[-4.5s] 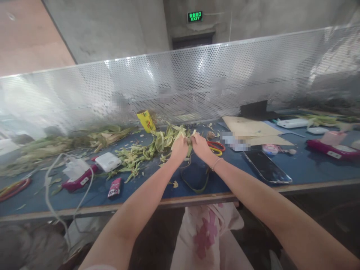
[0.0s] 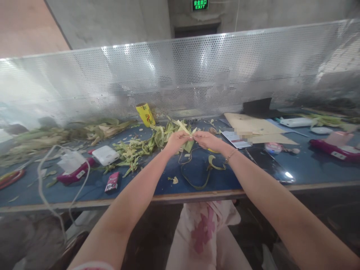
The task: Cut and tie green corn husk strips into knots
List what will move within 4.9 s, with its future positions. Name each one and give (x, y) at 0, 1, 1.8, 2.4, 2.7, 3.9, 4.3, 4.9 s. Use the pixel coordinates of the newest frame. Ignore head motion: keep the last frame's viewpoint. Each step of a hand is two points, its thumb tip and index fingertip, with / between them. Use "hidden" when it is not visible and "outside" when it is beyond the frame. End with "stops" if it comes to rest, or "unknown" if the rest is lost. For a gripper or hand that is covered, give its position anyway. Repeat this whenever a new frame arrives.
left hand: (192, 138)/(191, 140) (191, 139)/(193, 138) (187, 137)/(189, 138) (192, 139)/(192, 137) (193, 137)/(191, 139) (189, 138)/(191, 139) (196, 138)/(192, 139) (188, 130)/(187, 135)
right hand: (192, 138)/(193, 141) (197, 144)/(191, 141) (188, 138)/(191, 141) (194, 137)/(194, 137) (194, 138)/(192, 139) (191, 138)/(188, 140) (194, 132)/(195, 128) (194, 131)/(196, 131)

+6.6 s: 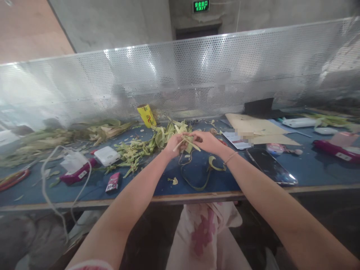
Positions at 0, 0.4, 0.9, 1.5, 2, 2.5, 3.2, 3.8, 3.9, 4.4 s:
left hand: (185, 136)/(188, 135) (188, 138)/(184, 134) (190, 135)/(189, 138) (194, 142)/(190, 144) (191, 137)/(181, 130) (194, 140)/(194, 136) (195, 141)/(190, 139) (192, 137)/(187, 140) stops
right hand: (193, 143)/(188, 138) (192, 139)/(193, 133) (196, 136)/(191, 130) (191, 141)/(191, 141) (193, 134)/(194, 135) (193, 134)/(193, 133) (195, 135)/(195, 135) (197, 136)/(195, 138) (197, 136)/(194, 139) (192, 139)/(194, 141)

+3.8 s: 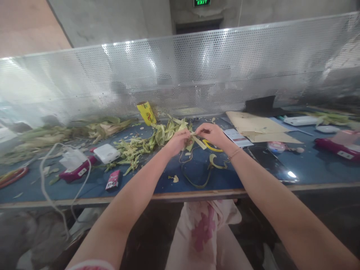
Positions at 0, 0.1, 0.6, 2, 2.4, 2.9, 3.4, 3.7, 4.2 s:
left hand: (193, 134)/(187, 137) (192, 134)/(187, 137) (192, 135)/(188, 137) (195, 135)/(187, 139) (192, 133)/(184, 136) (196, 142)/(192, 143) (193, 131)/(192, 138) (193, 132)/(190, 140) (194, 137)/(191, 143)
right hand: (198, 133)/(196, 135) (198, 134)/(195, 136) (193, 136)/(195, 139) (193, 127)/(197, 140) (193, 130)/(195, 134) (192, 135)/(191, 135) (193, 134)/(192, 134) (192, 135)/(195, 133) (194, 131)/(194, 131)

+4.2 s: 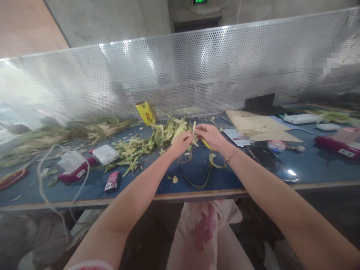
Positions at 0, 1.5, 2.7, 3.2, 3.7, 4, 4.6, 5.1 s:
left hand: (193, 137)/(190, 143) (187, 138)/(186, 132) (190, 132)/(189, 136) (184, 131)/(184, 134) (184, 129)/(182, 134) (184, 128)/(183, 131) stops
right hand: (193, 131)/(194, 131) (191, 133)/(194, 135) (192, 132)/(194, 134) (192, 135)/(192, 129) (191, 135)/(189, 133) (191, 135)/(190, 132) (191, 135)/(187, 127) (192, 134)/(189, 123)

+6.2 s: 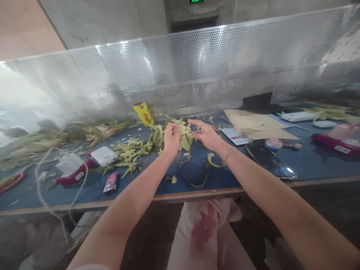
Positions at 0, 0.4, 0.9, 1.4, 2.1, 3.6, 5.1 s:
left hand: (180, 125)/(177, 129) (180, 123)/(176, 128) (183, 125)/(179, 129) (183, 127)/(181, 131) (183, 128)/(180, 131) (188, 136)/(188, 135) (179, 129)/(178, 133)
right hand: (191, 136)/(187, 122) (193, 136)/(188, 119) (190, 131)/(188, 122) (189, 135)/(186, 129) (190, 140)/(183, 125) (195, 135)/(189, 121) (191, 139)/(185, 125)

